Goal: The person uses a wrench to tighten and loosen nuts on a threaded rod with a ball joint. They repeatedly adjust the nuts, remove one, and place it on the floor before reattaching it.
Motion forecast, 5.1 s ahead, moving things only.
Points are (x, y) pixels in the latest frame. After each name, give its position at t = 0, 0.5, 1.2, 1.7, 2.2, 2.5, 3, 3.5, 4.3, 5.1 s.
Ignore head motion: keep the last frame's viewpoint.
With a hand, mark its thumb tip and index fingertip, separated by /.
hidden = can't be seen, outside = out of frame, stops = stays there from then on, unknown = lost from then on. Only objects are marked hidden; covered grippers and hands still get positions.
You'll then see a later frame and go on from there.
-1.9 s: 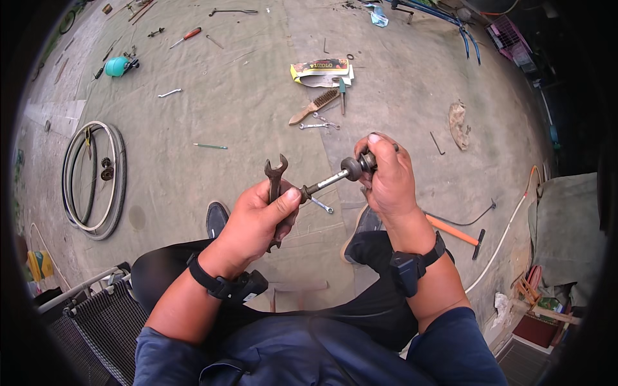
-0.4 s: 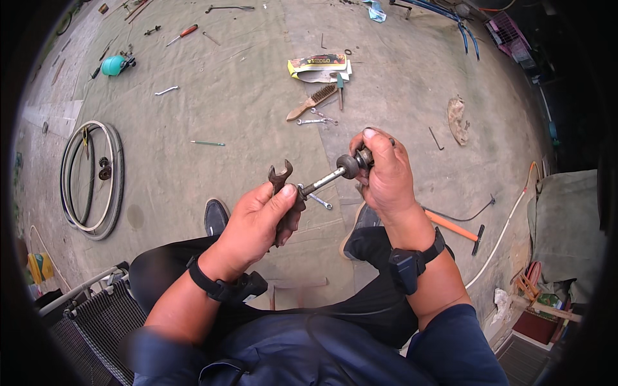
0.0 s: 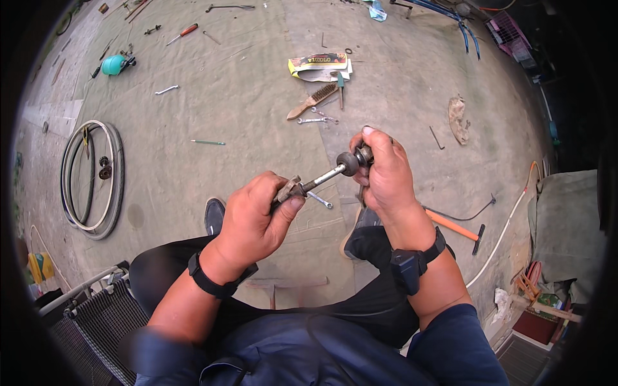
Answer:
dark open-end wrench: (282, 196) (282, 195) (273, 193) (270, 192) (269, 192) (274, 193) (268, 188) stops
left hand: (300, 199)/(289, 192) (305, 204)/(290, 199) (306, 205)/(292, 198) (299, 195)/(295, 194) (295, 192)/(294, 197) (296, 191)/(296, 196) (302, 202)/(292, 185) (291, 188)/(284, 170) stops

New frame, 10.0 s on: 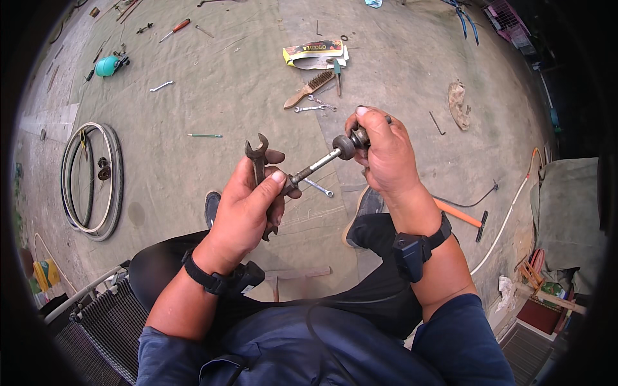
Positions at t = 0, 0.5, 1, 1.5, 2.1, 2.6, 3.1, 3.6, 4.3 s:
left hand: (286, 180)/(279, 159) (290, 181)/(279, 157) (276, 170)/(284, 163) (286, 177)/(280, 160) (278, 171)/(283, 162) (289, 181)/(280, 158) (279, 174)/(287, 167) (280, 174)/(280, 159) (285, 175)/(278, 157)

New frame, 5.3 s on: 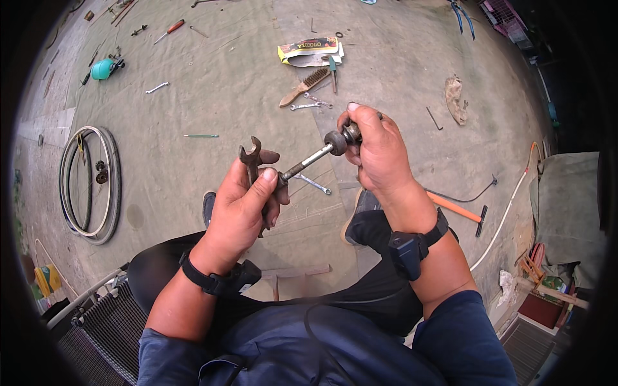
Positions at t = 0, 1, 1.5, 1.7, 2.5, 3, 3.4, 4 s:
dark open-end wrench: (253, 176) (260, 176) (269, 182) (267, 181) (275, 187) (270, 193) (257, 187) (246, 184)
long brownish steel wrench: hidden (361, 181) (360, 180) (362, 179) (363, 179) (356, 181) (354, 171) (352, 174)
left hand: (271, 168)/(276, 158) (284, 183)/(279, 177) (284, 186)/(273, 185) (282, 184)/(281, 200) (291, 194)/(281, 192) (290, 193)/(274, 193) (275, 183)/(277, 202) (267, 178)/(271, 190)

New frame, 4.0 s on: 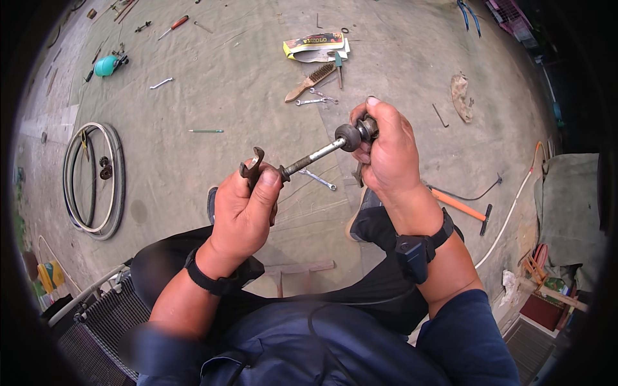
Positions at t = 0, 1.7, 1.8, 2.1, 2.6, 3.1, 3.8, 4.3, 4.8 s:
threaded axle rod with cones: (331, 147) (343, 125) (341, 126) (333, 137) (326, 138) (352, 123) (336, 139) stops
dark open-end wrench: (252, 179) (286, 202) (286, 202) (287, 204) (276, 171) (248, 166) stops
long brownish steel wrench: (359, 170) hidden hidden hidden (342, 188) (372, 160) (359, 167) (360, 168) (360, 173)
rusty flanged nut: (281, 174) (292, 139) (290, 140) (282, 150) (277, 154) (302, 136) (280, 159) stops
left hand: (273, 173)/(277, 185) (280, 164)/(310, 186) (281, 163)/(310, 185) (279, 158)/(307, 181) (291, 175)/(285, 171) (280, 166)/(272, 153) (279, 168)/(272, 162) (276, 162)/(273, 165) (281, 169)/(268, 152)
right hand: (373, 98)/(356, 121) (397, 89)/(378, 109) (397, 91)/(378, 111) (385, 101)/(367, 121) (357, 106)/(345, 122) (401, 87)/(383, 104) (383, 95)/(364, 115) (379, 92)/(361, 113) (375, 94)/(361, 114)

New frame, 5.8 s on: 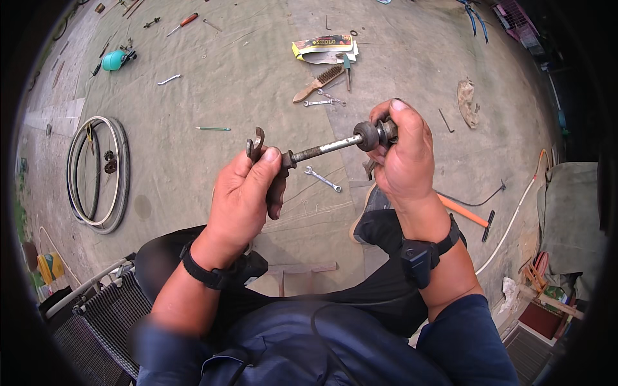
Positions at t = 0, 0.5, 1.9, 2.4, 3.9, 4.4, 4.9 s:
threaded axle rod with cones: (345, 143) (342, 139) (380, 116) (462, 148) (422, 125) (382, 129) (375, 124)
dark open-end wrench: (255, 156) (259, 162) (261, 146) (286, 209) (300, 197) stops
long brownish steel wrench: (371, 164) (369, 171) (402, 161) (447, 162) (429, 169) (389, 184) (384, 181)
silver combination wrench: (323, 179) (323, 179) (323, 179) (323, 179) (302, 150) (329, 159) (320, 149)
rusty flanged nut: (288, 160) (288, 160) (328, 123) (428, 161) (382, 123) (339, 132) (338, 127)
left hand: (273, 152)/(285, 168) (285, 163)/(284, 169) (278, 146)/(276, 156) (296, 204)/(299, 203) (313, 123)/(320, 138) (339, 167)/(338, 135) (342, 153)/(338, 123)
right hand: (400, 101)/(374, 122) (388, 97)/(369, 117) (429, 88)/(412, 103) (491, 114)/(475, 129) (466, 109)/(453, 118) (423, 104)/(414, 120) (414, 101)/(405, 118)

